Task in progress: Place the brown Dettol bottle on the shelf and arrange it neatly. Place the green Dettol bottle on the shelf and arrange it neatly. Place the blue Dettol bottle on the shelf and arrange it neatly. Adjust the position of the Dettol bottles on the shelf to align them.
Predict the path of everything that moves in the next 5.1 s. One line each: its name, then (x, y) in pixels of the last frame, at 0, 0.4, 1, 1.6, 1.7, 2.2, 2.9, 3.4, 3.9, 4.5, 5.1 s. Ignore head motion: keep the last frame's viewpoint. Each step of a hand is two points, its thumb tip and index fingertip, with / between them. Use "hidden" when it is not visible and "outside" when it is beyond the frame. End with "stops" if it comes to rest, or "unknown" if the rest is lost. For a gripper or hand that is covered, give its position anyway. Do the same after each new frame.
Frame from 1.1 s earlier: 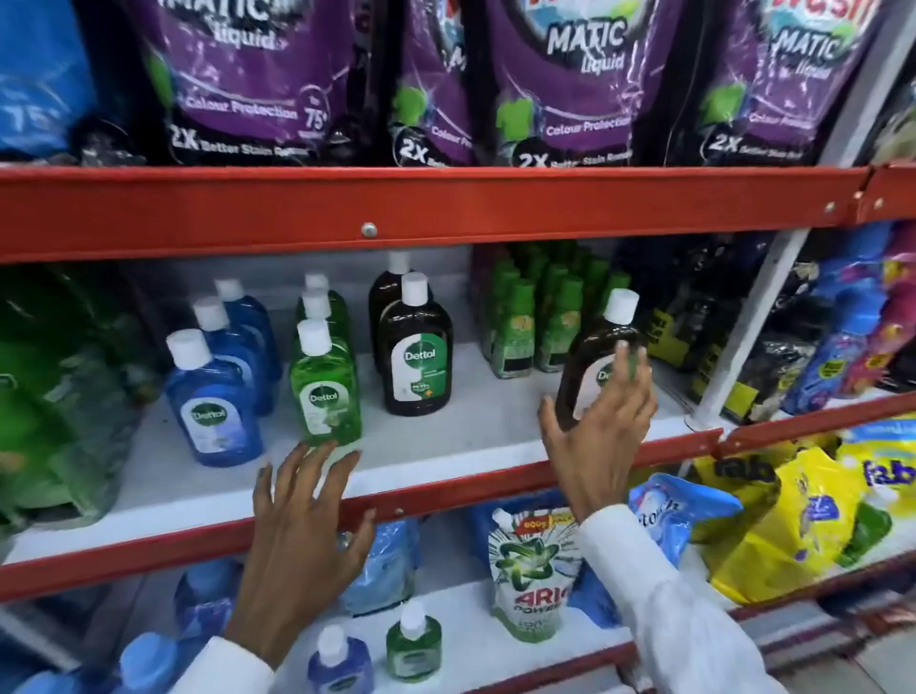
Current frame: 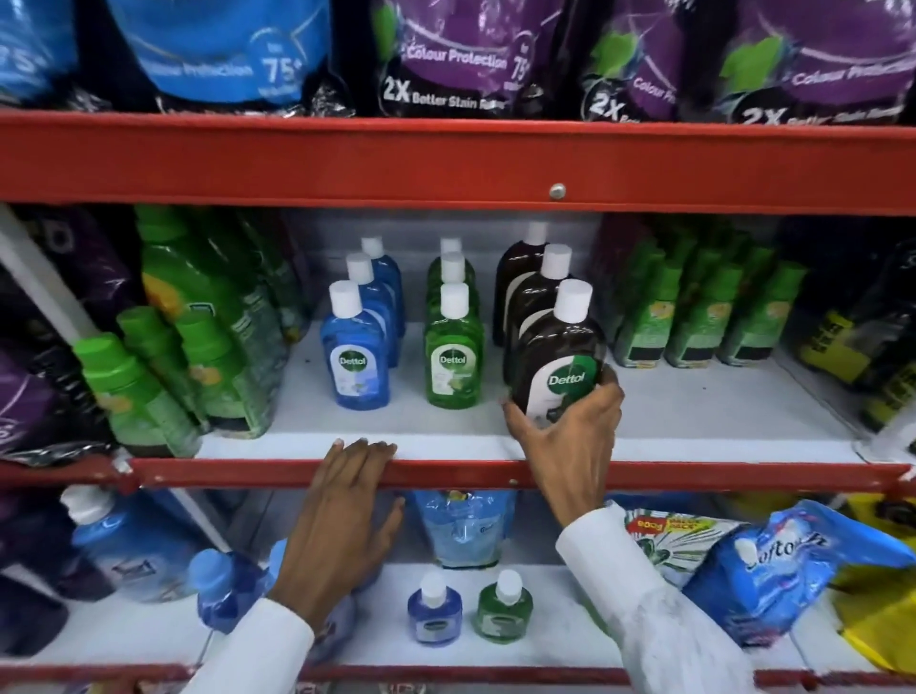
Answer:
green Dettol bottle: (504, 610) (504, 610) (460, 485) (436, 402) (436, 401) (436, 392) (436, 392) (436, 392) (436, 392) (436, 392) (431, 401)
blue Dettol bottle: (434, 612) (434, 612) (434, 612) (434, 612) (434, 612) (434, 612) (319, 476) (324, 405) (335, 397) (344, 398) (334, 401)
left hand: (398, 505)/(389, 457) (378, 509)/(371, 458) (376, 510)/(375, 462) (377, 512)/(375, 458) (376, 512)/(374, 455) (327, 511)/(325, 460) (275, 518)/(273, 467) (270, 511)/(268, 459) (319, 441)/(311, 412) (327, 438)/(318, 411) (407, 454)/(402, 416)
right hand: (503, 402)/(597, 371) (491, 617)/(485, 556) (477, 486)/(475, 431) (431, 369)/(432, 306) (428, 372)/(434, 305) (417, 585)/(411, 550) (322, 433)/(320, 382) (318, 357)/(304, 315) (341, 438)/(367, 400) (364, 430)/(378, 406) (451, 438)/(464, 406)

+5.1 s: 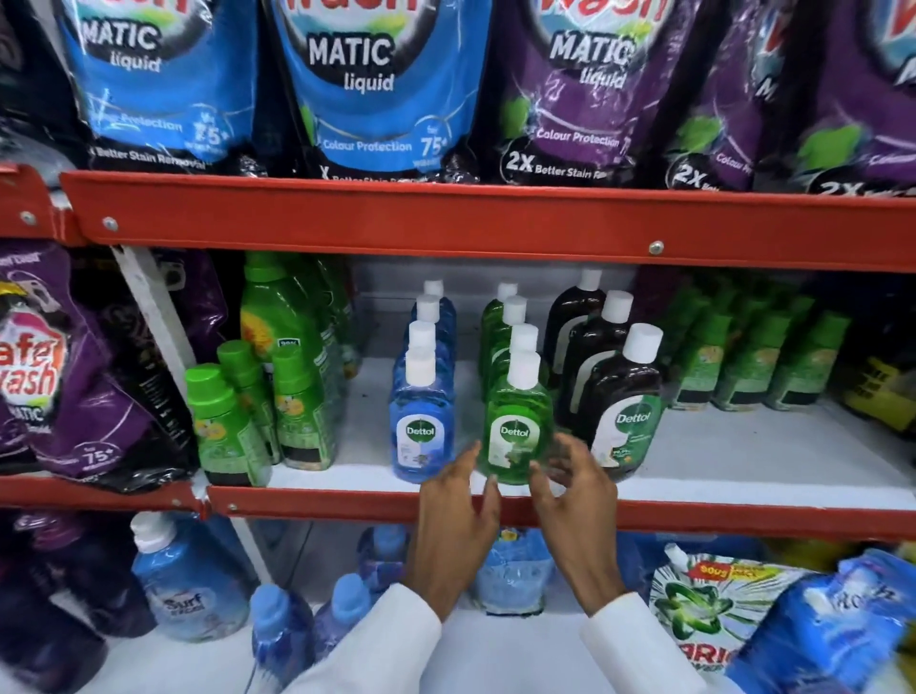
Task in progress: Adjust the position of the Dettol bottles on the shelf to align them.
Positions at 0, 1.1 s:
left hand: (496, 478)/(487, 441) (597, 479)/(580, 443)
right hand: (535, 463)/(546, 433) (649, 455)/(651, 413)

